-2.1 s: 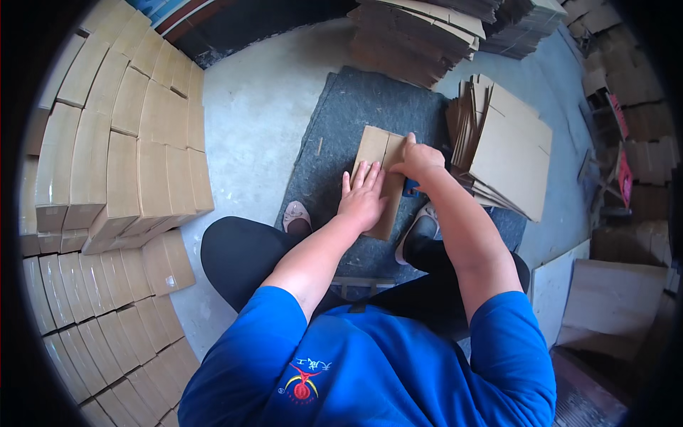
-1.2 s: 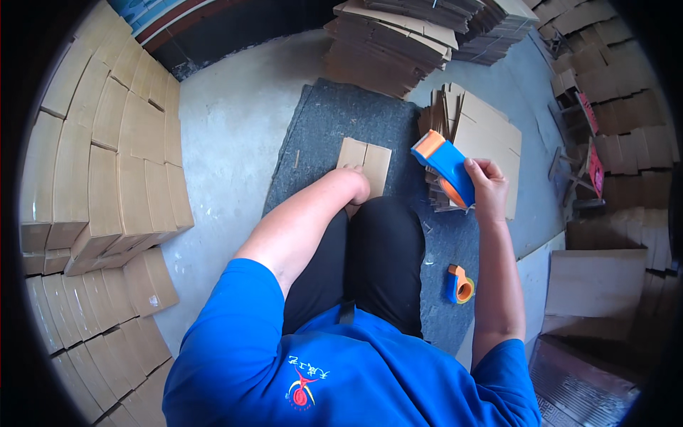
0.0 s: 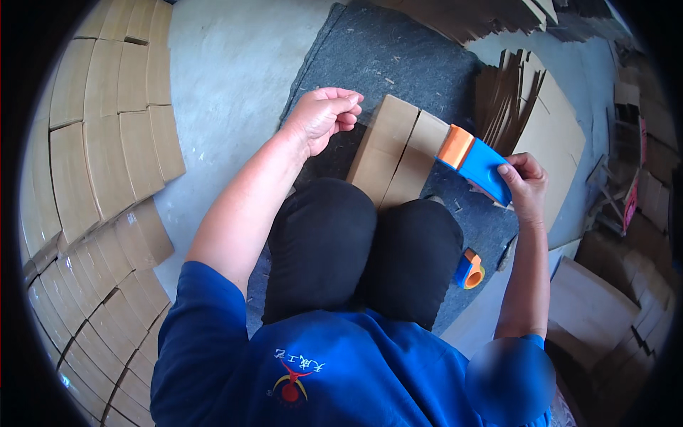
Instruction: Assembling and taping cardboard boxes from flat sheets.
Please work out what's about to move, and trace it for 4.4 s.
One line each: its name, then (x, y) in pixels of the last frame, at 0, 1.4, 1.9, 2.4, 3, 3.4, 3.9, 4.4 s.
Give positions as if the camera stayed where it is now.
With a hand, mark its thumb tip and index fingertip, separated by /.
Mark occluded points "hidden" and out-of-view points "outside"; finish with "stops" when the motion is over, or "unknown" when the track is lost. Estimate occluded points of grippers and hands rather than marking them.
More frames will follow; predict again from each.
blue and orange tape dispenser: (476, 163) (458, 155) (493, 179) (460, 156) (478, 172) (490, 183) (555, 289) (492, 247)
left hand: (357, 96)/(359, 99) (446, 128)/(447, 132) (450, 130)/(445, 132) (447, 130)/(442, 131) (376, 95)/(375, 118) (373, 92)/(367, 89) (560, 348)/(561, 315) (452, 245)/(463, 229)
right hand: (498, 163)/(503, 164) (476, 155)/(482, 155) (506, 181)/(514, 181) (467, 157)/(485, 160) (428, 159)/(431, 144) (505, 191)/(510, 184) (571, 311)/(579, 293) (530, 270)/(535, 242)

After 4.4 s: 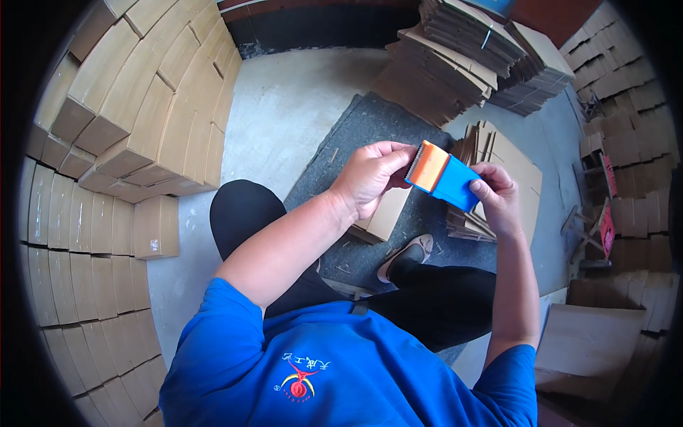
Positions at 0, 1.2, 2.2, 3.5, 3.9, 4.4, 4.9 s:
taped cardboard box: (384, 211) (386, 197) (382, 193) (378, 190) (383, 193) (372, 182) (372, 182)
blue and orange tape dispenser: (442, 176) (416, 239) (422, 242) (414, 243) (457, 206) (429, 202) (409, 201)
left hand: (408, 146)/(416, 151) (349, 209)/(334, 214) (389, 247)/(384, 204) (351, 163)/(336, 157) (363, 169)/(349, 158) (398, 173)/(411, 182) (335, 159)/(333, 161)
right hand: (470, 183)/(470, 172) (422, 237)/(429, 238) (425, 241)/(438, 242) (420, 230)/(421, 224) (460, 204)/(470, 200) (444, 206)/(447, 198) (417, 193)/(429, 202)

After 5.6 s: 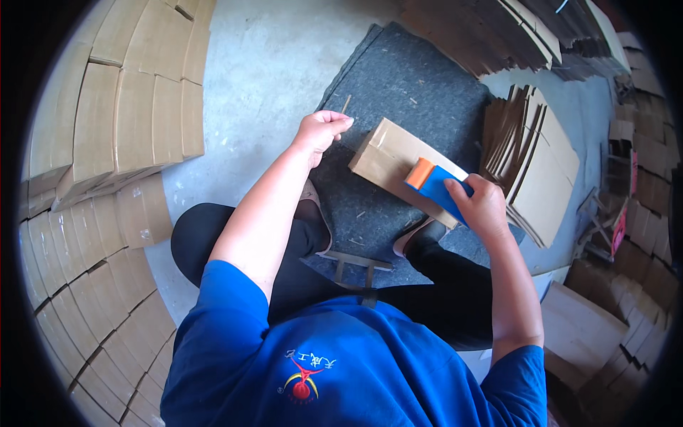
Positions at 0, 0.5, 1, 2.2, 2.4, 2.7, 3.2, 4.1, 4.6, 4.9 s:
taped cardboard box: (406, 169) (406, 169) (406, 169) (419, 174) (421, 176) (425, 177) (428, 177) (412, 170) (413, 165) (428, 171)
blue and orange tape dispenser: (438, 186) (430, 184) (430, 184) (462, 205) (475, 218) (471, 214) (470, 214) (463, 228) (456, 241) (457, 236)
left hand: (353, 121)/(349, 121) (350, 118)/(347, 119) (352, 116)/(350, 116) (374, 130)/(364, 131) (371, 127)/(362, 131) (370, 128)/(354, 120) (450, 221)/(460, 176) (435, 224)/(457, 189) (440, 222)/(457, 198) (396, 161)/(373, 125)
right hand: (449, 183)/(464, 192) (440, 183)/(458, 192) (439, 183)/(457, 193) (470, 205)/(482, 210) (485, 219)/(495, 226) (481, 216)/(488, 220) (481, 217)/(485, 218) (445, 206)/(454, 188) (455, 208)/(453, 211) (450, 205)/(457, 211)

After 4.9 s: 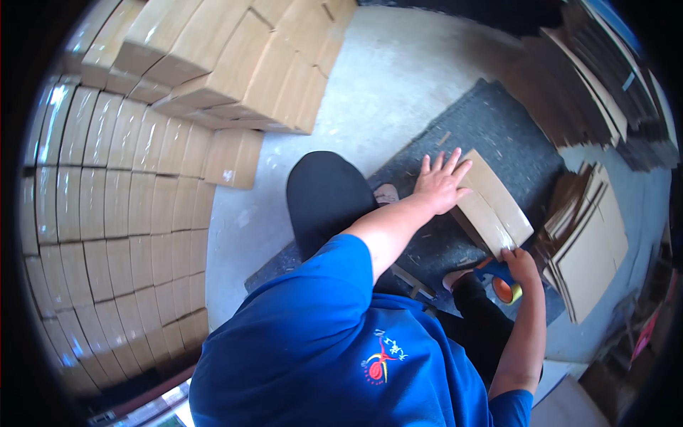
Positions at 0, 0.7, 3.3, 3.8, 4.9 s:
taped cardboard box: (491, 205) (363, 106) (258, 161) stops
blue and orange tape dispenser: (499, 280) (447, 161) (574, 325) (563, 336) (610, 284)
small bunch of flat cardboard sheets: hidden hidden (609, 264) (607, 256) (468, 184)
left hand: (467, 191)/(456, 156) (284, 96)/(312, 114) (557, 248)/(537, 241) (560, 238)/(550, 241) (430, 210)/(411, 199)
right hand: (502, 248)/(506, 257) (443, 145)/(447, 120) (573, 330)/(579, 330) (564, 353)/(567, 349) (624, 320)/(632, 304)

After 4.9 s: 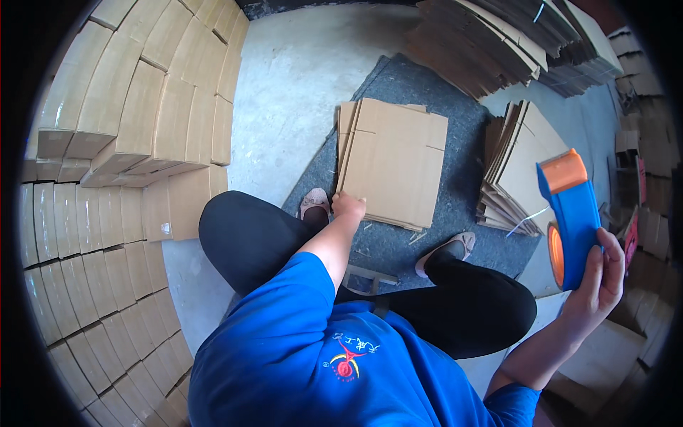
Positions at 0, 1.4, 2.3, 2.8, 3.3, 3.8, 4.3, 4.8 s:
blue and orange tape dispenser: (571, 219) (437, 223) hidden hidden (467, 205) (459, 197) (456, 187) (455, 200)
cardboard box folded from a flat sheet: (395, 162) (425, 182) (420, 175) (409, 177) (408, 167) (399, 169) (403, 171) (407, 186)
left hand: (365, 199)/(344, 194) (407, 237)/(401, 210) (367, 185)/(367, 153) (397, 233)/(397, 219) (406, 192)/(407, 178) (404, 155)/(409, 130) (393, 127)/(379, 113) (395, 155)/(386, 122)
right hand: (600, 249)/(603, 231) (414, 201)/(434, 208) (462, 172)/(464, 175) (445, 168)/(443, 175) (444, 165)/(444, 173) (431, 162)/(433, 172) (428, 161)/(428, 167) (431, 181)/(441, 187)

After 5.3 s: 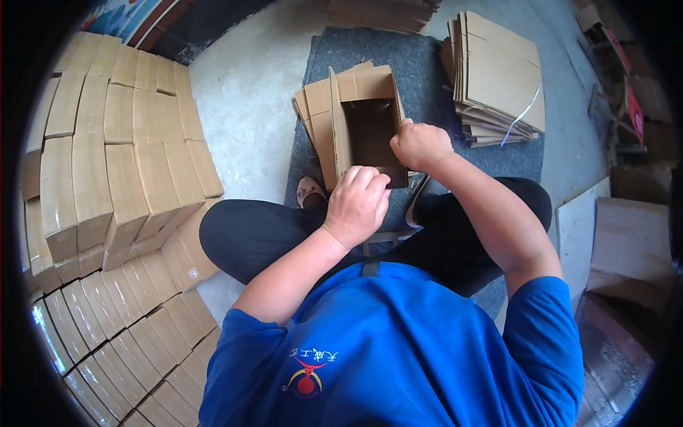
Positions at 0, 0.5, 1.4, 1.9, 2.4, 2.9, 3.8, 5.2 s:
blue and orange tape dispenser: (435, 142) (440, 156) (438, 140) (431, 121) (416, 62) (445, 77) (476, 59) (466, 94)
cardboard box folded from a flat sheet: (368, 128) (364, 131) (367, 129) (366, 130) (365, 105) (338, 92) stops
left hand: (386, 194)/(388, 181) (379, 198)/(386, 186) (378, 156)/(361, 124) (366, 152)/(364, 120) (363, 156)/(366, 151) (367, 42)/(404, 63) (411, 29)/(405, 20) (347, 71)/(340, 62)
right hand: (402, 137)/(411, 136) (375, 139)/(403, 116) (380, 139)/(388, 107) (401, 126)/(391, 107) (426, 55)/(425, 51) (466, 59)/(465, 65) (478, 52)/(443, 42) (488, 69)/(485, 74)

